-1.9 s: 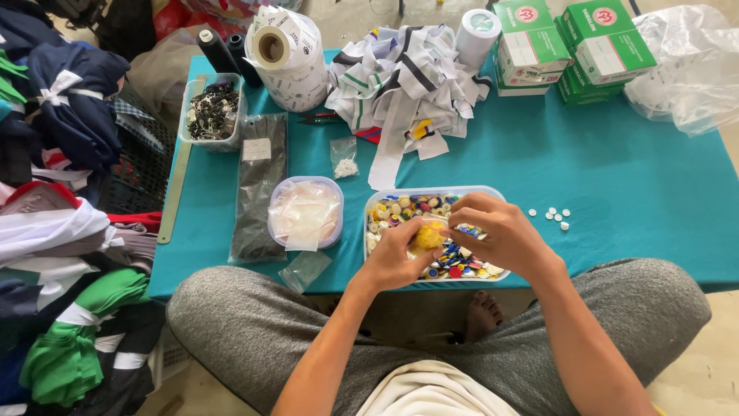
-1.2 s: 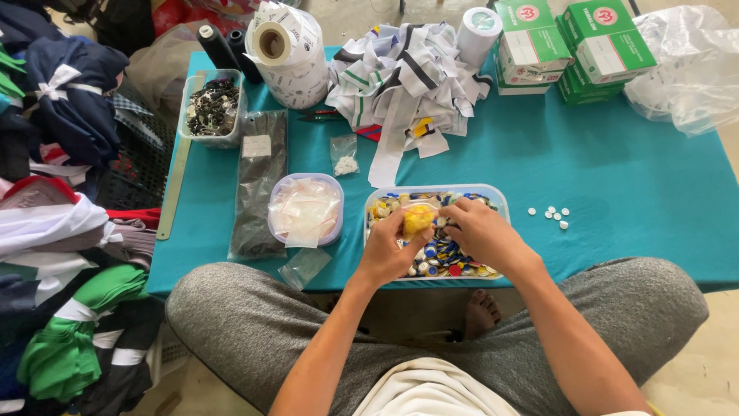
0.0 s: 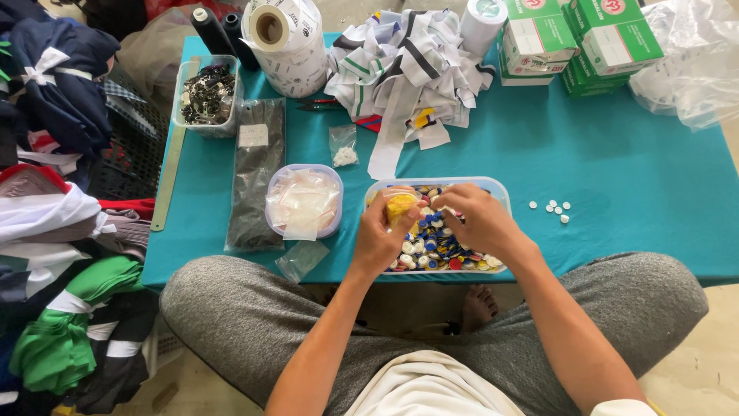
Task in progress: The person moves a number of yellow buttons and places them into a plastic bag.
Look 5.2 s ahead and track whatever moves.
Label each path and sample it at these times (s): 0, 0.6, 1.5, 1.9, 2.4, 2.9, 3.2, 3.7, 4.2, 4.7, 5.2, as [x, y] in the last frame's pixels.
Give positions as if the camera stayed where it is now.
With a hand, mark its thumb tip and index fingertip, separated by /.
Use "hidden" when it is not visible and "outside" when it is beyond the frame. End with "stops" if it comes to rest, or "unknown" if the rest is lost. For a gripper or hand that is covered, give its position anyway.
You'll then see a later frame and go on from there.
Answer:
small clear plastic bag of yellow buttons: [401, 206] [392, 205] [415, 218] [418, 220] [418, 216] [422, 220] stops
left hand: [422, 205]/[413, 193] [410, 202]/[400, 188] [441, 228]/[427, 210] [434, 227]/[429, 216] [432, 216]/[437, 213] [441, 234]/[434, 225] [436, 234]/[428, 214] [443, 240]/[435, 217] [436, 237]/[430, 222] [435, 227]/[433, 220] [439, 229]/[435, 213]
right hand: [445, 213]/[434, 210] [422, 234]/[418, 228] [445, 205]/[441, 194] [437, 214]/[425, 202] [439, 215]/[427, 210] [441, 213]/[430, 209] [441, 215]/[425, 208] [444, 215]/[430, 207] [438, 224]/[426, 218] [442, 220]/[429, 213] [439, 221]/[423, 211]

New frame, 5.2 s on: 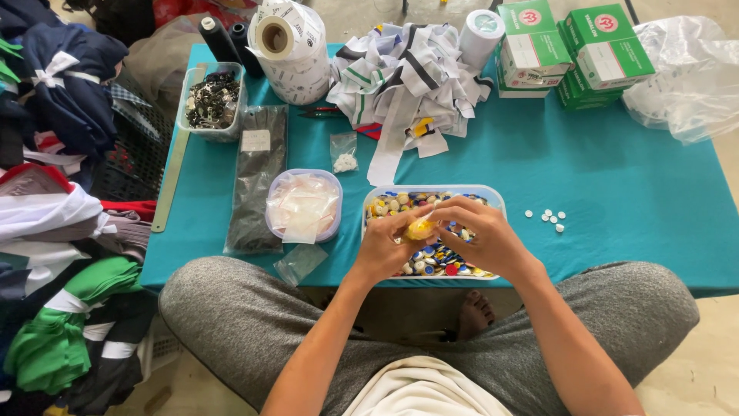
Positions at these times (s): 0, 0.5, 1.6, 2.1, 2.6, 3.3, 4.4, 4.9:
small clear plastic bag of yellow buttons: [420, 229] [419, 225] [418, 230] [422, 227] [422, 226] [390, 212] stops
left hand: [437, 236]/[433, 221] [432, 234]/[431, 231] [441, 245]/[434, 225] [439, 237]/[432, 232] [439, 236]/[430, 230] [416, 212]/[394, 212] [413, 211]/[394, 208] [410, 209]/[392, 207]
right hand: [437, 229]/[421, 218] [438, 229]/[423, 217] [436, 232]/[431, 226] [514, 263]/[515, 263] outside [424, 243]/[419, 227] [455, 217]/[437, 208] [424, 233]/[423, 233]

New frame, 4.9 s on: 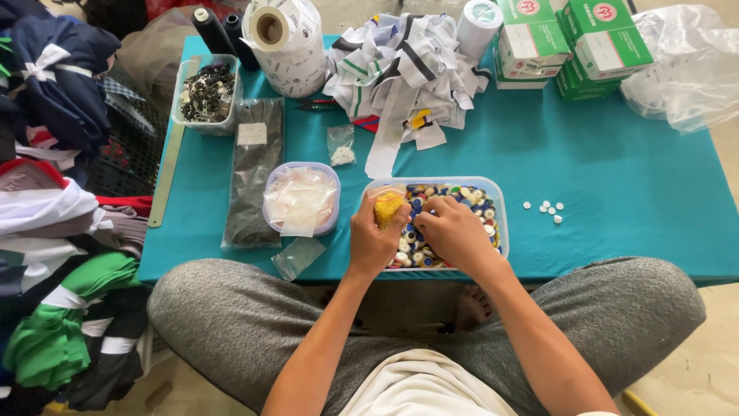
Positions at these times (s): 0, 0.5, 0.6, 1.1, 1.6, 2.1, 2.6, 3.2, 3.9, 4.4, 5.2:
small clear plastic bag of yellow buttons: [389, 205] [401, 217] [405, 219] [418, 231] [406, 220] [403, 212] [404, 209] [406, 212] [415, 228] [412, 214] [404, 210]
left hand: [410, 202]/[392, 201] [432, 219]/[411, 210] [436, 222]/[412, 217] [443, 238]/[429, 223] [428, 221]/[419, 215] [423, 212]/[415, 209] [427, 220]/[408, 207] [427, 218]/[414, 207] [440, 235]/[426, 218] [429, 227]/[418, 203] [424, 215]/[413, 202]
right hand: [424, 227]/[422, 227] [437, 221]/[435, 221] [436, 218]/[434, 215] [430, 221]/[428, 215] [446, 211]/[441, 204] [431, 225]/[428, 219] [453, 207]/[441, 193] [439, 220]/[436, 198] [442, 217]/[441, 201] [456, 232]/[448, 215] [444, 214]/[434, 200]

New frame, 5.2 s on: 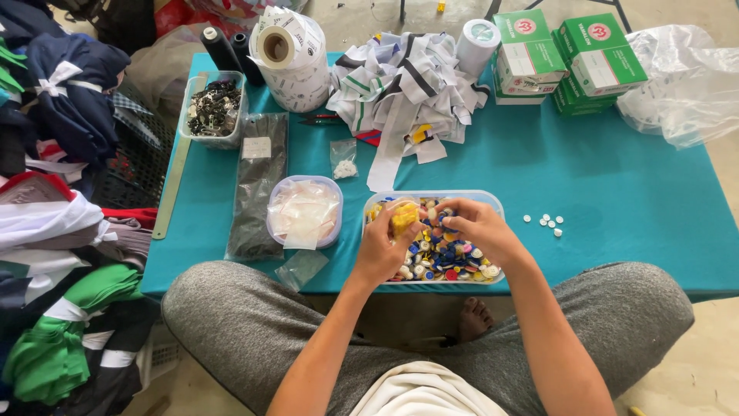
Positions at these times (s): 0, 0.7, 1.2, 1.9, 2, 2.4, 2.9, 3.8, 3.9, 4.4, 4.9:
small clear plastic bag of yellow buttons: [404, 216] [395, 212] [395, 212] [417, 230] [421, 237] [417, 226] [405, 215] [402, 218] [402, 217] [403, 219] [408, 224]
left hand: [424, 221]/[413, 209] [416, 211]/[407, 207] [411, 212]/[403, 202] [438, 237]/[428, 226] [442, 244]/[432, 232] [440, 235]/[428, 219] [418, 221]/[411, 217] [425, 219]/[411, 217] [424, 219]/[410, 217] [427, 221]/[410, 219] [436, 226]/[417, 220]
right hand: [444, 221]/[434, 207] [451, 217]/[445, 202] [431, 243]/[425, 236] [436, 223]/[434, 215] [436, 228]/[434, 217] [442, 215]/[437, 211] [430, 240]/[422, 233] [449, 212]/[439, 202] [447, 218]/[436, 205] [445, 223]/[438, 207] [440, 229]/[428, 217]

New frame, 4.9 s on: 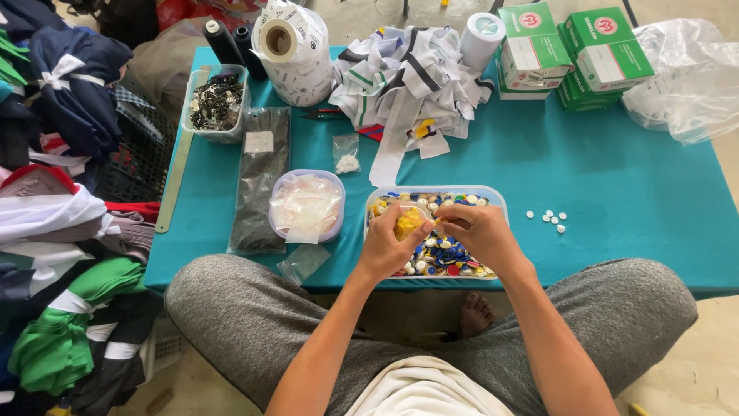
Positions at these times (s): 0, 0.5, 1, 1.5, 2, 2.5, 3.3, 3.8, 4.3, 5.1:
small clear plastic bag of yellow buttons: [410, 221] [419, 228] stops
left hand: [438, 224]/[419, 217] [442, 236]/[425, 230] [444, 245]/[434, 233] [439, 241]/[434, 221] [437, 240]/[437, 228] [440, 241]/[438, 230] [439, 242]/[432, 235] [444, 251]/[439, 225] [446, 252]/[440, 224] [437, 245]/[437, 226]

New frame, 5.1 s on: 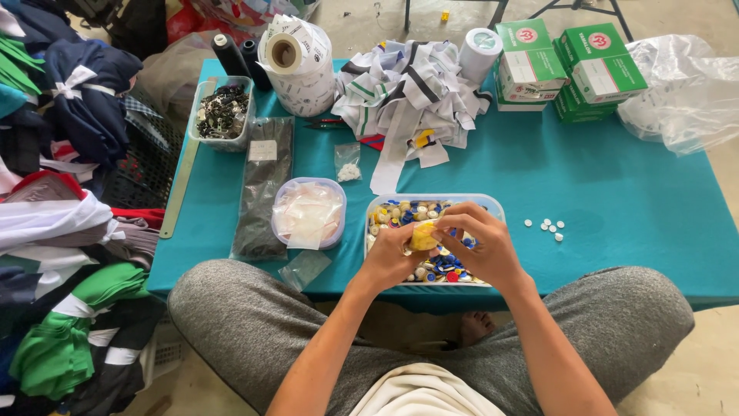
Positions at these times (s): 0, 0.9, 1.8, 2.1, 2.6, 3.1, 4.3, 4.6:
small clear plastic bag of yellow buttons: [424, 236] [426, 235] [405, 218] [405, 218] [403, 217] [403, 219] [409, 230] [407, 231]
left hand: [438, 252]/[438, 233] [439, 250]/[436, 232] [425, 220]/[407, 207] [425, 220]/[408, 204] [422, 218]/[406, 199] [423, 220]/[407, 201] [435, 233]/[418, 214] [432, 231]/[416, 213]
right hand: [437, 233]/[432, 227] [438, 232]/[431, 228] [442, 227]/[434, 217] [455, 222]/[442, 211] [446, 236]/[440, 207] [447, 232]/[441, 211] [467, 217]/[453, 208] [447, 239]/[442, 232]

